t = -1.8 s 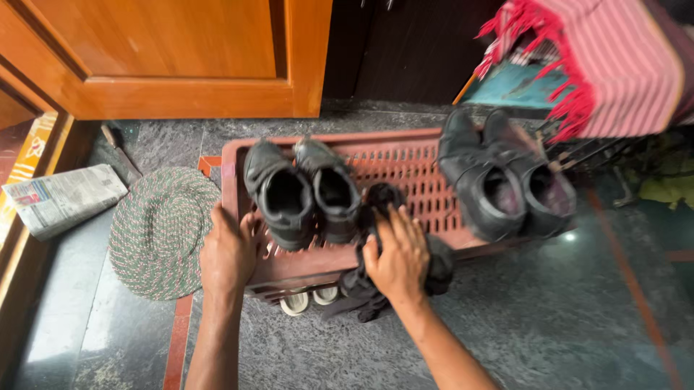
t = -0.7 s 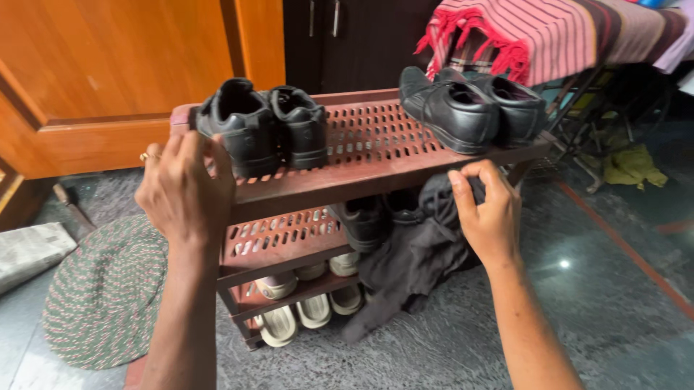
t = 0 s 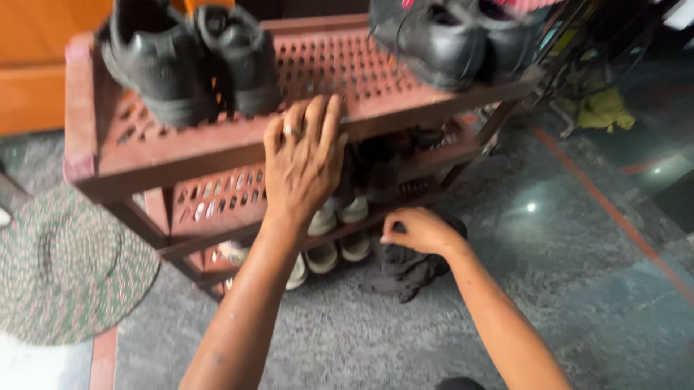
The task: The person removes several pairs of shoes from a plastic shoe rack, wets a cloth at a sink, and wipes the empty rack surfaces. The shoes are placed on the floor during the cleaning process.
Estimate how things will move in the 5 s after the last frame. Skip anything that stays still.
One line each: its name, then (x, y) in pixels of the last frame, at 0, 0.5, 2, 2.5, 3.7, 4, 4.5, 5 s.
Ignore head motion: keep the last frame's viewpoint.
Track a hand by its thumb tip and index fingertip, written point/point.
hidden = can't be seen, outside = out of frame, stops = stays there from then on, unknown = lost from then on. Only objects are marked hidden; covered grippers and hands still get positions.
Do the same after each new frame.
black cloth: (412, 262) (239, 358) outside stops
pair of black velcro shoes: (193, 60) (193, 60) (176, 40) outside outside outside outside outside
pair of pink and white sneakers: (233, 251) (233, 251) (233, 251) (233, 251) (233, 251) (202, 249) (185, 260) (112, 388)
left hand: (344, 136)/(335, 95) (235, 274)/(235, 267) (132, 163)/(116, 138) outside (179, 276)/(122, 262) (180, 250)/(152, 238) (161, 230)/(145, 222) (72, 323)/(80, 312)
right hand: (383, 240)/(389, 234) (226, 338)/(230, 322) (218, 20)/outside (41, 343)/outside (206, 253)/(218, 219) (215, 231)/(231, 201) (222, 292)/(226, 266) outside/(164, 382)

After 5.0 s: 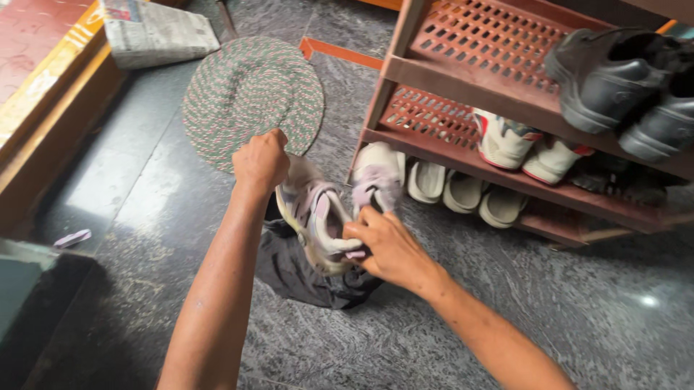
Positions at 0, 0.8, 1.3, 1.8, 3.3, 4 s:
black cloth: (304, 276) (304, 276) (304, 276) (396, 254) (431, 275) (431, 275)
pair of black velcro shoes: (266, 191) (239, 205) (214, 228) stops
pair of pink and white sneakers: (342, 211) (319, 211) (292, 193) (303, 196) (303, 196) hidden
pair of cream sandals with dark straps: (418, 180) (418, 180) (418, 180) (418, 180) (414, 196) (302, 213)
left hand: (277, 151)/(282, 146) (252, 222)/(253, 219) (298, 211)/(297, 206) (386, 251)/(379, 238) (374, 171)/(377, 156) (264, 170)/(267, 154)
right hand: (347, 260)/(346, 236) (336, 248)/(337, 222) (366, 215)/(363, 204) (398, 247)/(397, 223) (409, 205)/(416, 190) (300, 234)/(300, 208)

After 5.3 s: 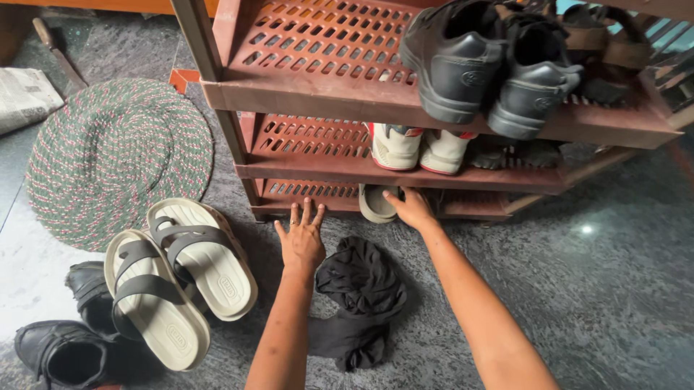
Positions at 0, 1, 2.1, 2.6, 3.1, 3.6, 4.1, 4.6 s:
pair of olive buckle sandals: (390, 203) (349, 293) (161, 277) (163, 285) (142, 312) stops
pair of white, blue and red sneakers: (420, 148) (420, 148) (420, 148) (420, 148) (420, 148) (420, 148) (403, 152) (388, 180)
left hand: (311, 237)/(321, 203) (277, 231)/(279, 222) (207, 270)/(178, 247) (218, 275)/(194, 251) (352, 210)/(349, 165) (339, 185)/(350, 149) (341, 187)/(355, 149) (294, 218)/(301, 197)
right hand: (386, 194)/(398, 182) (359, 271)/(347, 264) (222, 313)/(215, 287) (262, 297)/(248, 279) (370, 219)/(368, 186) (397, 153)/(426, 117) (392, 160)/(411, 130) (379, 228)/(399, 200)

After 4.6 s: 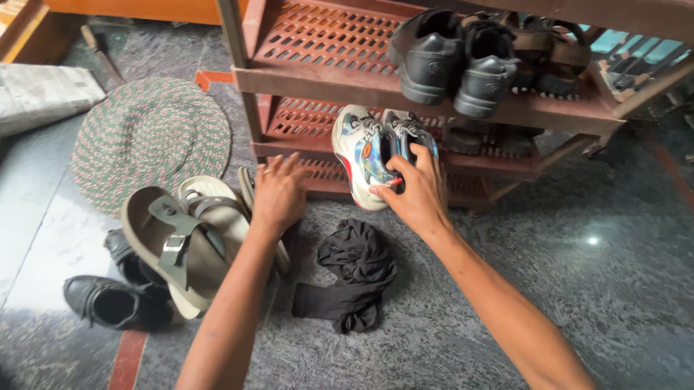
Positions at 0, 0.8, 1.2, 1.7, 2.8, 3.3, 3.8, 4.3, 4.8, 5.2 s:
pair of white, blue and red sneakers: (382, 152) (214, 213) (218, 217) (223, 212) stops
pair of olive sport sandals: (490, 139) (490, 139) (490, 139) (490, 139) (476, 143) (440, 147) (340, 197) (129, 231) (146, 260) (175, 254)
left hand: (301, 189)/(308, 171) (194, 263)/(177, 224) (174, 241)/(156, 209) (318, 185)/(321, 172) (373, 164)/(379, 139) (368, 174)/(377, 141) (266, 190)/(274, 176) (97, 176)/(87, 164) (131, 222)/(125, 204) (138, 197)/(125, 182)
right hand: (372, 191)/(390, 168) (241, 241)/(253, 214) (242, 258)/(242, 212) (321, 232)/(322, 207) (462, 137)/(491, 114) (427, 154)/(445, 145) (345, 206)/(366, 191) (125, 291)/(130, 262) (138, 303)/(116, 265) (190, 241)/(176, 227)

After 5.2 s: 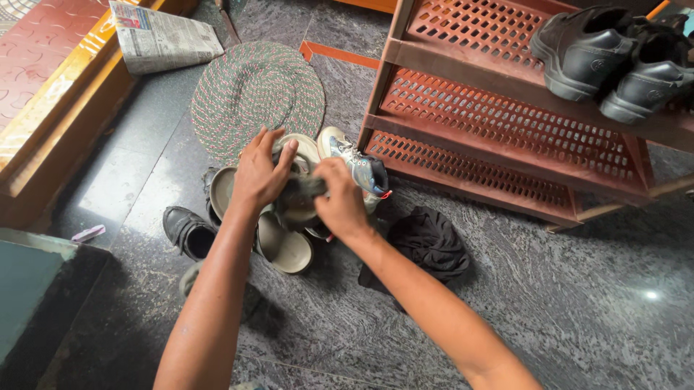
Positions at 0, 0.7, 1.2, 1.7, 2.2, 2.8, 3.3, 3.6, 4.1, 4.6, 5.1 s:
pair of olive sport sandals: (298, 200) (322, 176) (226, 283) stops
pair of black velcro shoes: (609, 61) (609, 61) (609, 61) (617, 58) (605, 68) (348, 138) (291, 181) (288, 178) (277, 173) stops
left hand: (294, 143)/(279, 128) (304, 195)/(297, 172) (427, 148)/(429, 131) (623, 83)/(648, 15) (590, 121)/(590, 96) (366, 196)/(343, 190) (300, 223)/(283, 210) (299, 226)/(280, 200) (365, 198)/(361, 177) (542, 160)/(554, 137) (538, 117)/(584, 72)
right hand: (323, 191)/(317, 176) (356, 202)/(331, 186) (439, 163)/(440, 145) (637, 93)/outside (612, 133)/(640, 117) (384, 197)/(390, 178) (312, 221)/(309, 192) (310, 226)/(305, 189) (377, 200)/(375, 170) (567, 173)/(591, 134) (631, 115)/outside

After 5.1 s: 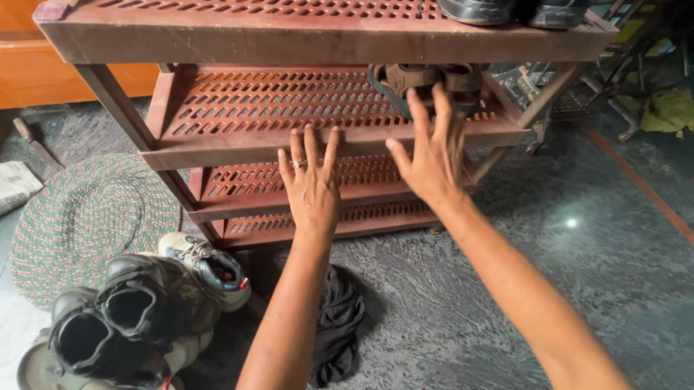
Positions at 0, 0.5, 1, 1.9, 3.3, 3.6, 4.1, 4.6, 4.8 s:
pair of brown sport sandals: (428, 89) (418, 93) (367, 138) (119, 282) (149, 261) stops
pair of black lace-up dress shoes: (512, 12) (512, 12) (512, 12) (512, 12) (512, 12) (512, 12) (512, 12) outside outside
left hand: (326, 169)/(334, 126) (324, 171)/(331, 126) (335, 172)/(296, 135) (137, 289)/(52, 275) (240, 226)/(227, 199) (359, 175)/(356, 120) (396, 112)/(376, 33) (383, 105)/(378, 40) (367, 106)/(375, 39)
right hand: (389, 144)/(414, 93) (414, 105)/(432, 79) (408, 154)/(395, 138) (188, 291)/(173, 271) (257, 238)/(245, 204) (365, 175)/(365, 132) (456, 15)/outside (444, 12)/outside (453, 14)/outside

